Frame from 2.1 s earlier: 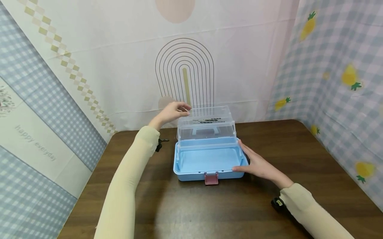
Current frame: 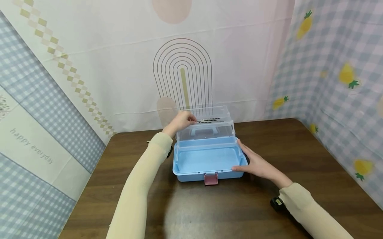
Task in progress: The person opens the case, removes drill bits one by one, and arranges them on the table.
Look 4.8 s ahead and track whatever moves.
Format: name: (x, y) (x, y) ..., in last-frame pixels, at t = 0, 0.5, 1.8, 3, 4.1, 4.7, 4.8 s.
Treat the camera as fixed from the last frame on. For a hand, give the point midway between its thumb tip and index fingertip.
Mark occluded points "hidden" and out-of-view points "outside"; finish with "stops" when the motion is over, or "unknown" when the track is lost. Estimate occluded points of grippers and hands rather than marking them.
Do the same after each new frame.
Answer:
thin metal drill bit: (203, 122) (203, 122) (187, 117) (158, 122) (157, 142) (157, 145) (157, 146)
left hand: (198, 122) (198, 122) (182, 117) (153, 123) (152, 142) stops

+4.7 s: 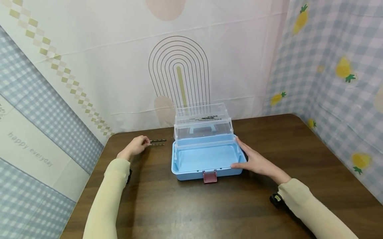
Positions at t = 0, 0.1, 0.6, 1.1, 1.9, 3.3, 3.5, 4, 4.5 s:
left hand: (150, 144) (150, 144) (149, 145) (150, 146) (149, 146) (147, 146) (148, 142) (154, 128) (165, 117)

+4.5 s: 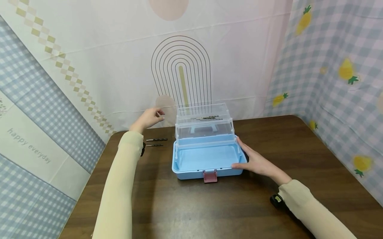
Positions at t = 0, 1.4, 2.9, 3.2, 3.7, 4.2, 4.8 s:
left hand: (166, 117) (200, 115) (201, 120) (201, 120) (199, 121) (201, 120) (204, 118)

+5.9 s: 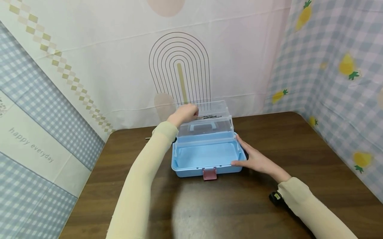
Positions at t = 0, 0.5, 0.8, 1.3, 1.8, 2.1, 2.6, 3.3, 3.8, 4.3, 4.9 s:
short metal drill bit: hidden (202, 117) (202, 117) (202, 116) (202, 116) (201, 114) (197, 112) (170, 115) (156, 123) (153, 136) (152, 145)
left hand: (196, 116) (197, 117) (197, 117) (198, 116) (197, 115) (196, 113) (191, 111) (165, 114) (151, 123) (149, 134) (148, 145)

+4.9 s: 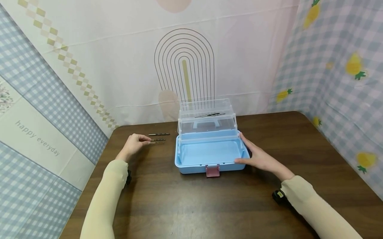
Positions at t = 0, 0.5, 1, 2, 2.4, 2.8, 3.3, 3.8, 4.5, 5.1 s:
left hand: (152, 141) (150, 143) (150, 143) (151, 144) (151, 143) (151, 143) (151, 143) (150, 143) (155, 133) (169, 115)

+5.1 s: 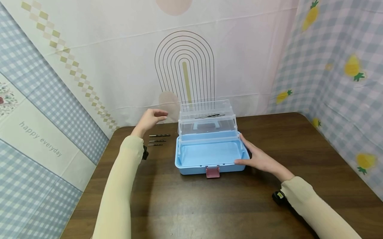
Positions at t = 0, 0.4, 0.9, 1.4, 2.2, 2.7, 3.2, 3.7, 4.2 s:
left hand: (169, 116) (178, 108) (193, 107) (200, 113) (203, 116) (203, 116) (203, 116) (201, 112) (198, 110)

